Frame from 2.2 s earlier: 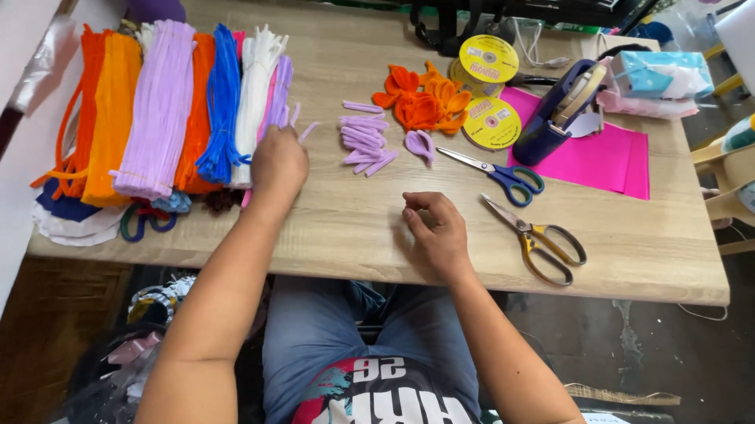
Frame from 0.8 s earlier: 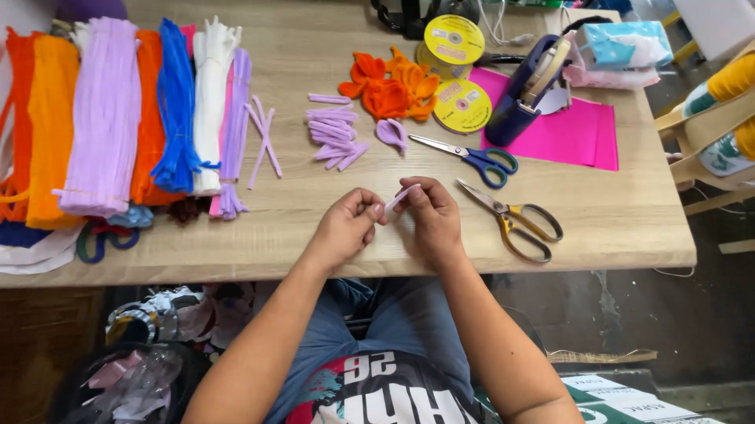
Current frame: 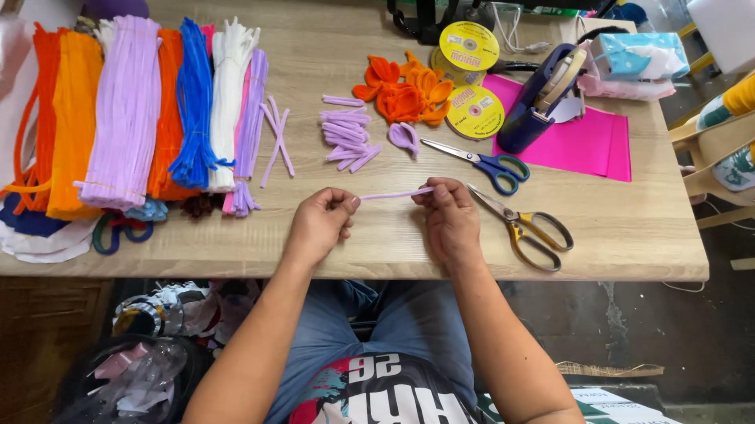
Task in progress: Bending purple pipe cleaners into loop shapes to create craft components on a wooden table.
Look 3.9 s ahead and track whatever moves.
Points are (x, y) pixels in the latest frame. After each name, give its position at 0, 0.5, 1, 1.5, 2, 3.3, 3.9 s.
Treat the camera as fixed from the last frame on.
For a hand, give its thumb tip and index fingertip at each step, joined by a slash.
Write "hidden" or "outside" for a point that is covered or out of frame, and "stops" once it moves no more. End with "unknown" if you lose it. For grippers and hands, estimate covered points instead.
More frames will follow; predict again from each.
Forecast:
short purple pipe cleaner: (393, 194) (411, 194) (410, 198) (394, 224) (397, 221) (390, 190) (369, 164)
left hand: (355, 200)/(354, 202) (359, 212)/(359, 211) (367, 216)/(367, 216) (384, 196)/(383, 184) (395, 200)/(396, 193) (371, 181)/(371, 182) (341, 165)/(339, 168)
right hand: (439, 188)/(433, 180) (440, 185)/(436, 175) (437, 186)/(440, 177) (402, 206)/(408, 195) (399, 209)/(401, 200) (407, 201)/(410, 192) (408, 201)/(421, 175)

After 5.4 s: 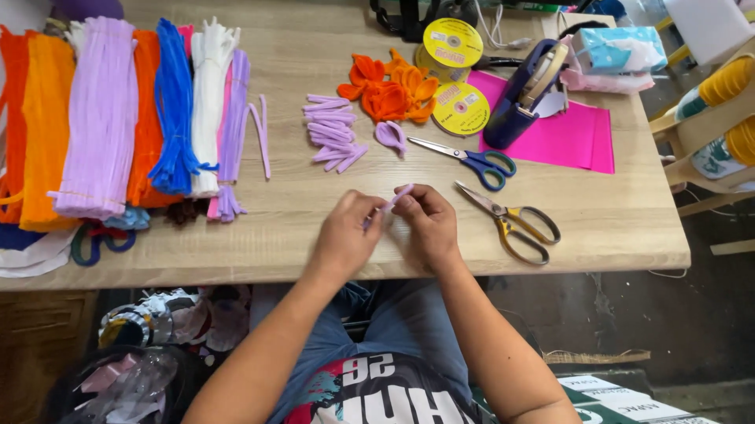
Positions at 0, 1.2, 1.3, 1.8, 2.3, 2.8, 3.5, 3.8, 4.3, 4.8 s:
short purple pipe cleaner: (393, 201) (392, 210) (388, 207) (388, 208) (391, 222) (384, 198) (380, 190) (377, 191) (378, 191) hidden
left hand: (380, 214)/(385, 203) (361, 228)/(360, 225) (353, 224)/(353, 221) (356, 199)/(357, 191) (387, 201)/(388, 193) (374, 183)/(375, 177) (361, 176)/(363, 176) (358, 179)/(359, 179) (360, 180)/(360, 181) (303, 123)/(283, 109)
right hand: (401, 195)/(398, 186) (428, 191)/(428, 186) (428, 191)/(428, 186) (429, 185)/(430, 179) (394, 205)/(400, 194) (387, 206)/(395, 192) (390, 205)/(398, 191) (393, 203)/(393, 194) (397, 200)/(397, 192) (398, 199)/(409, 180)

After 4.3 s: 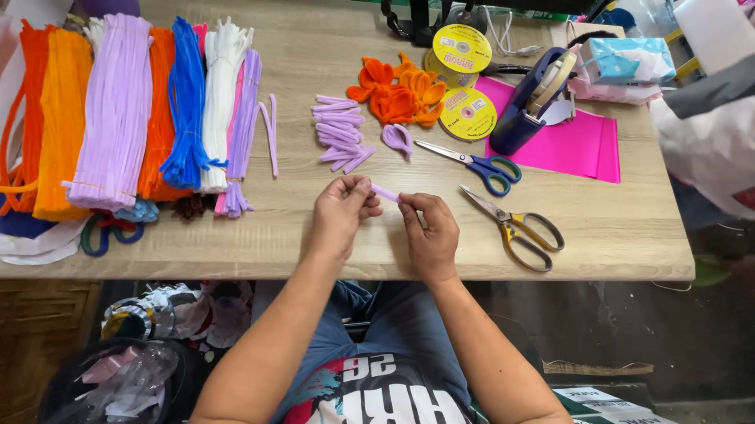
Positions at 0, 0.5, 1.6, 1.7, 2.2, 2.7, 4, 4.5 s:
short purple pipe cleaner: (274, 130) (274, 130) (278, 104) (299, 128) (413, 206) (415, 219) (399, 222) (387, 195)
left hand: (367, 181)/(366, 183) (313, 123)/(293, 109) (280, 140)/(272, 137) (296, 148)/(292, 143) (390, 237)/(389, 230) (390, 245)/(390, 242) (396, 198)/(397, 195) (371, 175)/(374, 177)
right hand: (403, 202)/(403, 194) (404, 201)/(416, 183) (406, 200)/(404, 189) (405, 200)/(403, 189) (427, 192)/(419, 189) (437, 193)/(432, 188) (404, 208)/(413, 197) (397, 210)/(406, 192)

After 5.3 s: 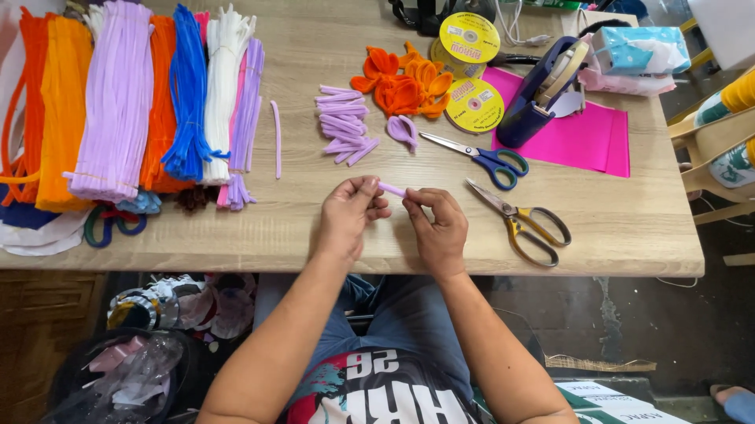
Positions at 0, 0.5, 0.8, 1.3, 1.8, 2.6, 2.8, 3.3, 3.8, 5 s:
short purple pipe cleaner: (278, 139) (278, 139) (267, 134) (372, 169) (404, 217) (424, 222) (427, 224) (404, 214) (403, 225) (404, 189)
left hand: (373, 180)/(375, 181) (322, 115)/(317, 112) (289, 151)/(271, 142) (353, 201)/(357, 189) (389, 246)/(387, 244) (401, 254)/(400, 255) (405, 258)/(403, 261) (365, 231)/(364, 228) (370, 205)/(368, 195) (379, 177)/(380, 174)
right hand: (406, 198)/(409, 191) (406, 199)/(410, 182) (406, 199)/(407, 186) (404, 200)/(402, 187) (435, 192)/(425, 188) (441, 193)/(434, 188) (443, 196)/(438, 191) (433, 191)/(428, 180) (426, 198)/(430, 190) (408, 201)/(415, 187)

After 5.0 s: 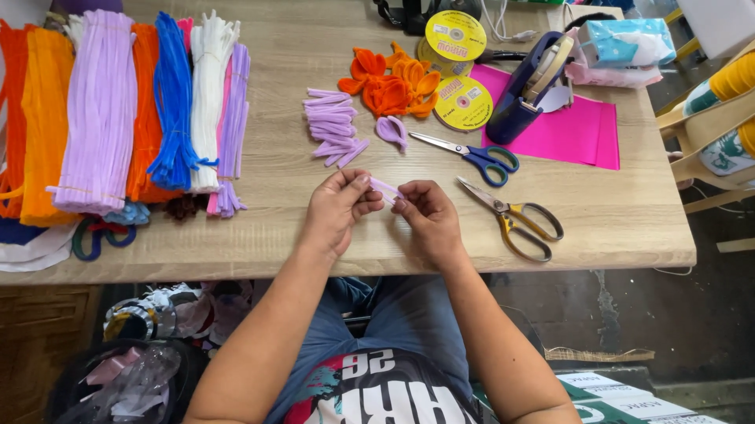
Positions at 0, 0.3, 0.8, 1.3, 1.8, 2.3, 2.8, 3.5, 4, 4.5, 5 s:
short purple pipe cleaner: hidden hidden hidden hidden hidden (248, 112) (326, 164) (402, 214) (404, 215) (416, 223) (408, 216)
left hand: (367, 178)/(368, 175) (363, 180)/(364, 180) (360, 184)/(361, 183) (313, 132)/(310, 131) (270, 151)/(260, 132) (268, 143)/(249, 121) (313, 184)/(318, 174) (389, 223)/(395, 220) (386, 229)/(392, 230) (388, 255)/(395, 257) (369, 236)/(375, 240)
right hand: (397, 201)/(403, 187) (393, 205)/(401, 189) (397, 201)/(397, 193) (395, 201)/(404, 177) (401, 198)/(403, 182) (405, 198)/(402, 187) (390, 204)/(389, 194) (413, 204)/(411, 197) (425, 199)/(422, 195) (445, 193)/(447, 188) (443, 188)/(446, 184)

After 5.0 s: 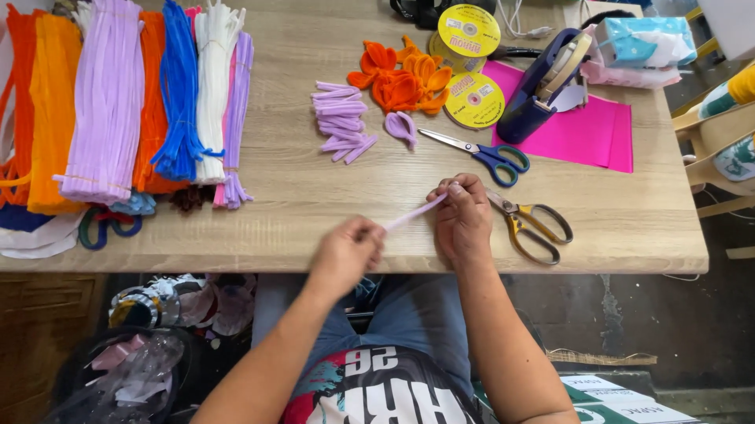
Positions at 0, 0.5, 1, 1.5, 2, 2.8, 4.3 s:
short purple pipe cleaner: (415, 213) (403, 219) (406, 222) (398, 197) (393, 191) (389, 192) (344, 138)
left hand: (376, 232)/(381, 236) (388, 200)/(391, 196) (403, 199)/(405, 197) (386, 177)/(390, 180) (369, 175)/(374, 176) (367, 183)/(371, 184) (334, 148)/(318, 102)
right hand: (453, 186)/(456, 182) (423, 199)/(424, 192) (409, 203)/(415, 193) (405, 204)/(413, 187) (399, 206)/(411, 188) (406, 200)/(407, 192) (410, 197)/(413, 181)

